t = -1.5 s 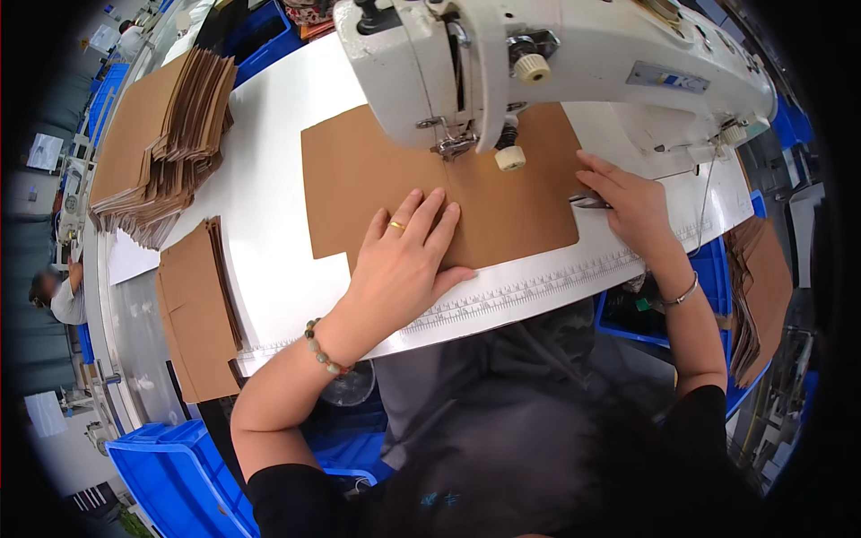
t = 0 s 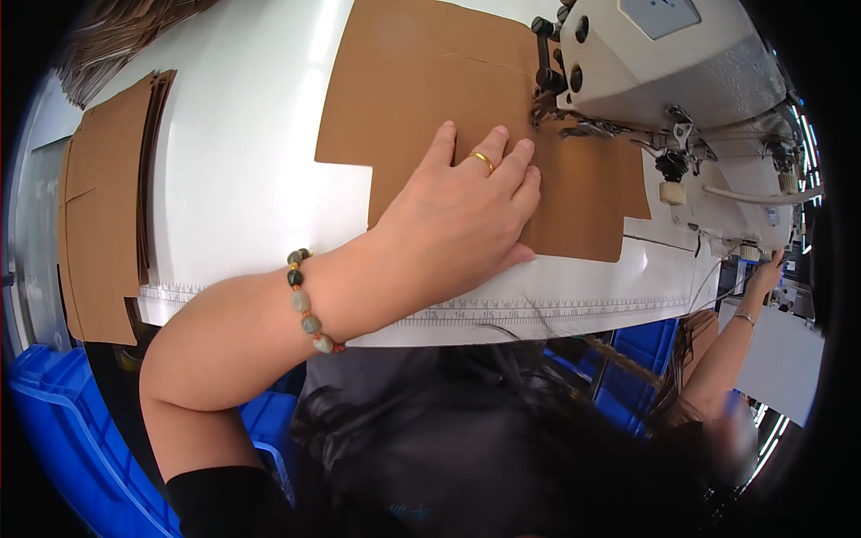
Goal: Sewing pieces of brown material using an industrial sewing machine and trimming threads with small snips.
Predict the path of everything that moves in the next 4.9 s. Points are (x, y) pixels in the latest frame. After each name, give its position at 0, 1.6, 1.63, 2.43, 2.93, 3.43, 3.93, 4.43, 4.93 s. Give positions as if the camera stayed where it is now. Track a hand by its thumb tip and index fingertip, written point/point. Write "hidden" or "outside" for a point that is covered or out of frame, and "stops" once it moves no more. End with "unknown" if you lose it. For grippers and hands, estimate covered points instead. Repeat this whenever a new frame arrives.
brown notched material panel: hidden (508, 140) (509, 141) (510, 138) (510, 135) (506, 131) (488, 135) (418, 221) (412, 223)
small thread snips: hidden (535, 197) (536, 195) (535, 178) (537, 190) (542, 178) (586, 186) (532, 242) (479, 243)
right hand: (779, 246)/(770, 245) (539, 185)/(543, 161) (538, 184)/(544, 162) (535, 175)/(548, 160) (538, 174)/(542, 158) (537, 177)/(532, 154) (560, 181)/(568, 175) (528, 263)/(546, 236) (482, 262)/(497, 240)

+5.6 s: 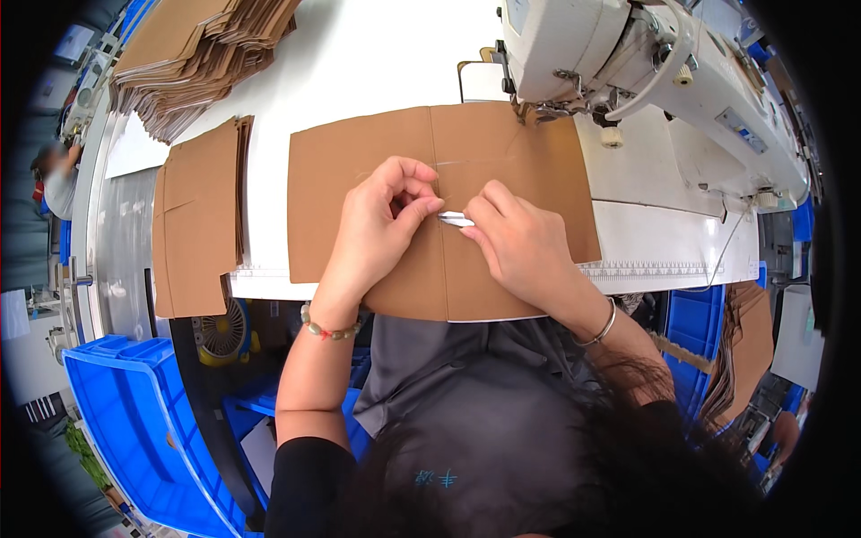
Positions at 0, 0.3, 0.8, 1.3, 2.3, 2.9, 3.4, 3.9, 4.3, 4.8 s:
brown notched material panel: (441, 208) (442, 211) (447, 210) (460, 207) (186, 225) (199, 221) (199, 215) (206, 207) stops
brown notched material panel: (168, 27) (168, 27) (168, 27) (168, 27) (168, 27) (168, 27) (168, 27) (196, 9) stops
small thread snips: (457, 218) (480, 208) (519, 226) (517, 242) (610, 236) (600, 241) (593, 243) (593, 254) (587, 256) (584, 259)
left hand: (433, 200)/(429, 181) (396, 221)/(388, 205) (287, 320)/(278, 318) (325, 314)/(344, 310) (140, 275)/(137, 269) (152, 269)/(124, 283) (203, 203)/(176, 199) (197, 36)/(186, 49) (189, 36)/(179, 49) (185, 38)/(178, 46)
right hand: (469, 231)/(481, 221) (485, 227)/(496, 206) (503, 245)/(511, 189) (504, 255)/(514, 198) (579, 234)/(584, 211) (576, 239)/(582, 216) (571, 241)/(579, 218) (570, 246)/(579, 227) stops

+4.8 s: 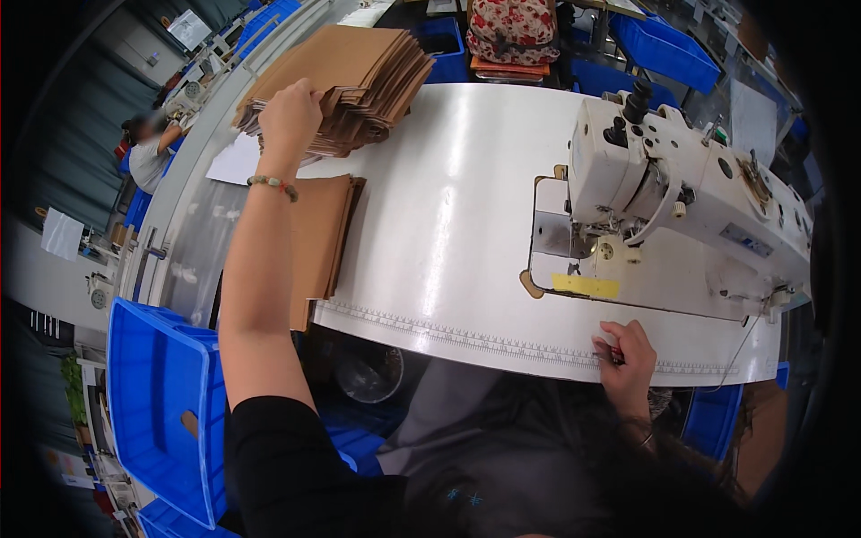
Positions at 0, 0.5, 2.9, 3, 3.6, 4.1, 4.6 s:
brown notched material panel: (327, 61) (337, 33) (563, 236) (561, 236) (561, 236) (565, 242) (571, 247)
small thread snips: (609, 352) (605, 355) hidden hidden hidden hidden (595, 301)
left hand: (318, 91)/(310, 96) (335, 63)/(327, 62) (566, 316)/(575, 262) (565, 316)/(574, 262) (567, 316)/(574, 262) (561, 315)/(570, 260) (556, 315)/(566, 259)

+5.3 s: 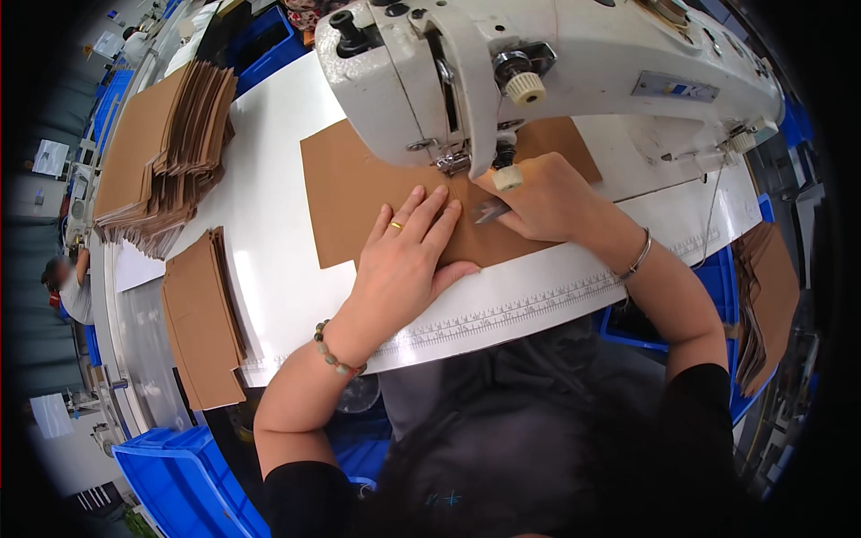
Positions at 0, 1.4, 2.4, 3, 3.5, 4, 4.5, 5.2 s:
brown notched material panel: (447, 188) (448, 180) (449, 175) (391, 278) (395, 279) (399, 275) (398, 274) (421, 251)
small thread snips: (492, 211) (491, 206) (528, 182) (512, 207) (468, 266) (407, 284) (408, 285) (531, 233)
right hand: (490, 212)/(489, 188) (486, 212)/(473, 172) (492, 195)/(489, 185) (504, 230)/(511, 202) (472, 279)/(472, 256) (422, 294)/(425, 279) (422, 292)/(422, 278) (514, 236)/(511, 197)

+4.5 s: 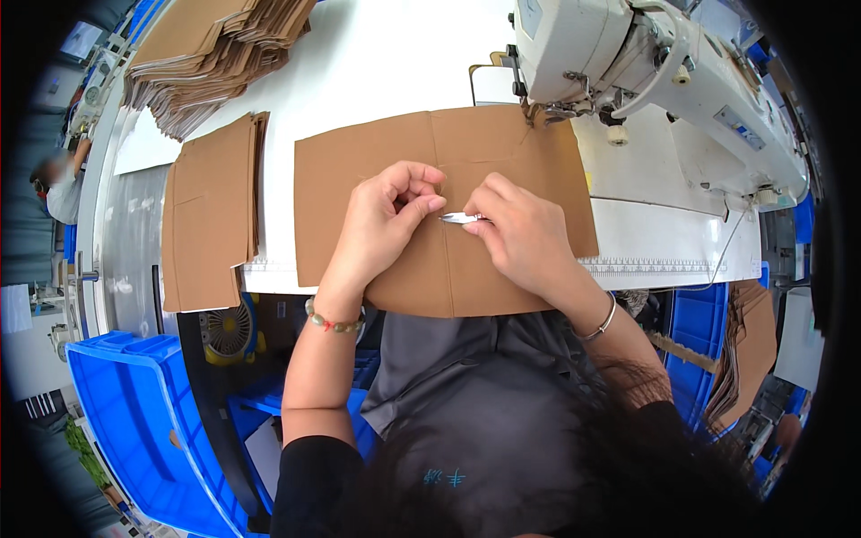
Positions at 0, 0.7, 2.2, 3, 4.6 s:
brown notched material panel: (441, 210) (460, 199) (192, 226) (223, 201) (223, 201)
brown notched material panel: (182, 27) (182, 27) (182, 27) (200, 18) (394, 145)
small thread snips: (463, 217) (582, 206) (575, 222) (570, 228) (528, 260)
left hand: (436, 199)/(435, 182) (289, 323)/(282, 321) (125, 257)/(125, 251) (202, 36)/(192, 42) (443, 233)/(437, 227)
right hand: (474, 228)/(480, 213) (566, 204)/(573, 169) (552, 232)/(569, 185) (553, 234)/(566, 191) (536, 232)/(525, 203)

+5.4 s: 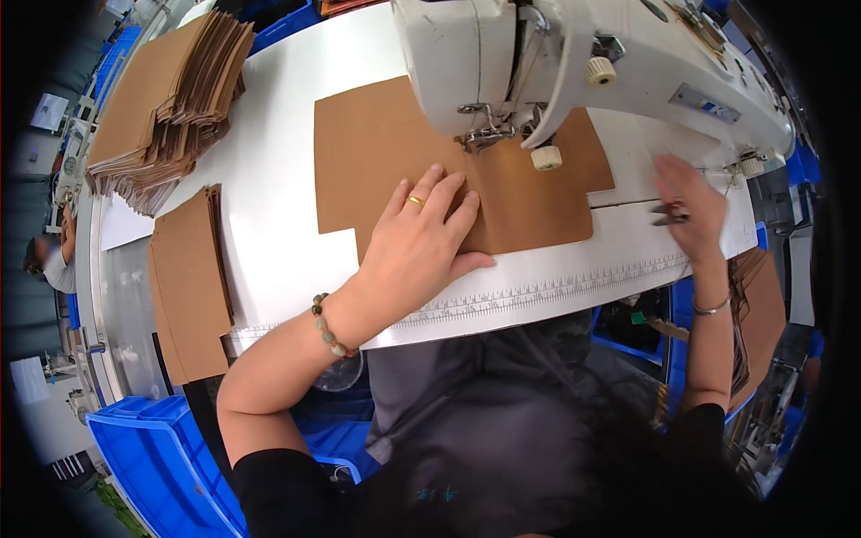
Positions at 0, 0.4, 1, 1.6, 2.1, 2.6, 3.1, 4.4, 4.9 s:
brown notched material panel: (464, 168) (469, 163) (478, 154) (470, 156) (470, 156) (471, 154) (472, 150) (456, 166) (456, 169)
small thread snips: (671, 214) hidden hidden hidden hidden hidden hidden (501, 207) (507, 192)

